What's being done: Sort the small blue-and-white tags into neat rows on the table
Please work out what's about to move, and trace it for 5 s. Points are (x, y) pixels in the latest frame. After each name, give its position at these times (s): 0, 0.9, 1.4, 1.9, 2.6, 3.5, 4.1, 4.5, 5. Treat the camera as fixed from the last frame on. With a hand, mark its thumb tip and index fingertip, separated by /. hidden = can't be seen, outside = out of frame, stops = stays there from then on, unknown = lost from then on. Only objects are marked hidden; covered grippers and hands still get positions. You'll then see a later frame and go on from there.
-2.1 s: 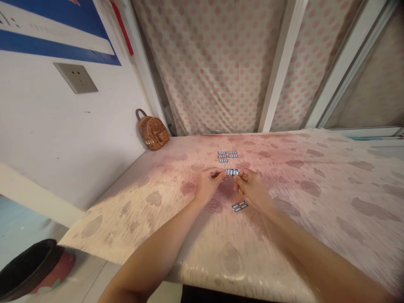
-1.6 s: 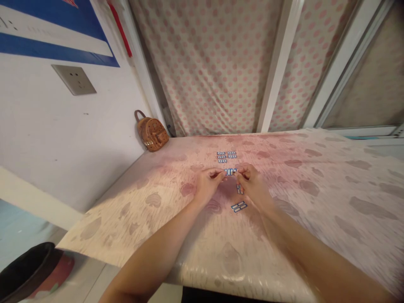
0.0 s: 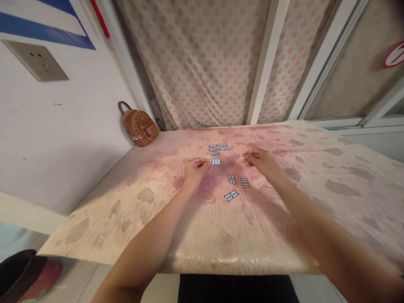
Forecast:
small stack of blue-and-white striped tags: (215, 162) (223, 154) (226, 149) stops
blue-and-white striped tag: (245, 183) (245, 183) (245, 183) (245, 183) (243, 180) (220, 164) (222, 164) (227, 164) hidden
blue tag with four white panels: (231, 195) (231, 195) (231, 195) (231, 195) (231, 195) (230, 196) (229, 175) (232, 165) (232, 165)
left hand: (211, 161)/(211, 163) (219, 155)/(218, 156) (223, 151)/(219, 151) unknown
right hand: (245, 155)/(245, 157) (268, 149)/(263, 145) (266, 150)/(261, 146) (263, 151)/(259, 147) (248, 184)/(249, 182) (238, 195)/(237, 192) (236, 177)/(234, 177) (239, 167)/(241, 172) (238, 167)/(242, 173)

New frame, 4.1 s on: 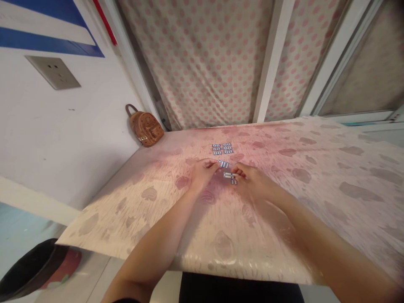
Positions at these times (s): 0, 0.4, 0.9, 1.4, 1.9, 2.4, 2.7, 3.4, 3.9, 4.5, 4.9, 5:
blue tag with four white panels: (230, 176) (233, 166) (233, 166) (233, 165) (234, 165) (233, 165) (233, 165) (224, 163) (226, 165) (230, 166) stops
blue tag with four white panels: (234, 181) (234, 181) (234, 181) (234, 181) (234, 181) (234, 181) (234, 181) (233, 175) (229, 165) stops
left hand: (220, 163)/(221, 164) (228, 164)/(228, 165) (230, 165)/(231, 165) (231, 166)/(231, 166) (230, 165)/(230, 166) (231, 165)/(230, 165) (228, 164)/(228, 165) (219, 162)/(221, 163) (222, 163)/(224, 164) (229, 165)/(229, 166) stops
right hand: (237, 178)/(235, 178) (241, 168)/(243, 173) (240, 168)/(244, 174) (239, 168)/(243, 174) (237, 168)/(238, 169) (239, 166)/(239, 167) (239, 167)/(238, 168) (236, 179)/(230, 170) (236, 168)/(235, 168) (238, 167)/(240, 171) (237, 166)/(240, 170) (237, 165)/(239, 167)

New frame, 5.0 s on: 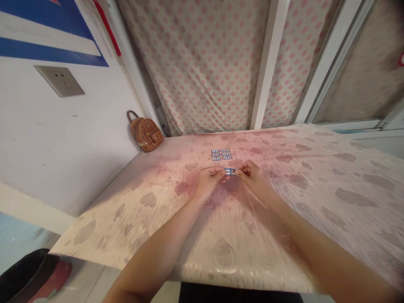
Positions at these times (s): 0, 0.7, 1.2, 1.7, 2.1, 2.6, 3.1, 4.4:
blue tag with four white panels: (230, 171) (224, 169) (223, 166) (223, 162) (223, 163) (223, 163) hidden hidden
blue tag with four white panels: (230, 171) (224, 169) (223, 166) (223, 162) (223, 163) (223, 163) hidden hidden
pile of blue-and-white tags: (221, 155) (221, 155) (221, 155) (221, 155) (221, 155) (221, 155) (226, 155) (215, 189)
left hand: (228, 170)/(228, 171) (218, 169)/(218, 170) unknown
right hand: (236, 171)/(239, 172) (243, 166)/(243, 171) (248, 165)/(246, 170) (247, 165)/(245, 170) (247, 167)/(246, 172) (247, 170)/(245, 174) stops

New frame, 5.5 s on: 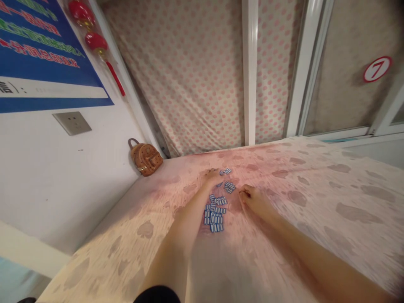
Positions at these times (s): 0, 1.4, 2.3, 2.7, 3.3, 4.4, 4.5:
pile of blue-and-white tags: (215, 212) (215, 211) (221, 204) (221, 205) (223, 206) (219, 210) (219, 209)
left hand: (225, 174)/(223, 171) (228, 185)/(230, 182) (248, 249)/(249, 220) (231, 212)/(229, 195) (226, 233)/(226, 216) (225, 239)/(222, 217) (219, 228)/(212, 209)

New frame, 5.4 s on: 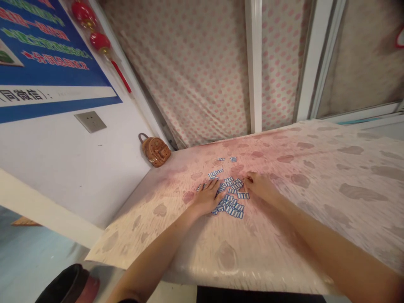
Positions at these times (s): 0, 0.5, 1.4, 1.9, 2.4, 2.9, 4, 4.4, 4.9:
left hand: (226, 194)/(222, 183) (229, 161)/(227, 157) (235, 164)/(234, 158) (236, 169)/(236, 166) (230, 190)/(228, 178) (224, 196)/(221, 184) (224, 193)/(217, 184) (245, 220)/(244, 199) (232, 199)/(227, 188)

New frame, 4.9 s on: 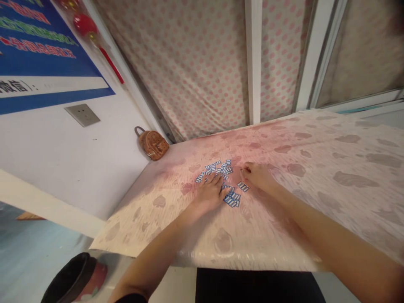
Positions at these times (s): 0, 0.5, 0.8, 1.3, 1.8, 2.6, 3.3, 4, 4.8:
blue-and-white striped tag: hidden hidden hidden (240, 175) (240, 164) (217, 166) (218, 166) (217, 166) (214, 164)
left hand: (230, 189)/(225, 178) (248, 209)/(242, 188) (223, 172)/(225, 169) (219, 173)/(223, 173) (220, 172)/(224, 173) (215, 167)/(216, 169) (215, 168)/(216, 169) (214, 168)/(215, 169) (211, 165)/(211, 167)
right hand: (245, 170)/(244, 174) (245, 170)/(245, 173) (244, 169)/(244, 172) (242, 172)/(240, 172) (244, 166)/(244, 169) (241, 177)/(243, 175) (246, 173)/(248, 174) (242, 180)/(243, 179) (242, 179)/(237, 179)

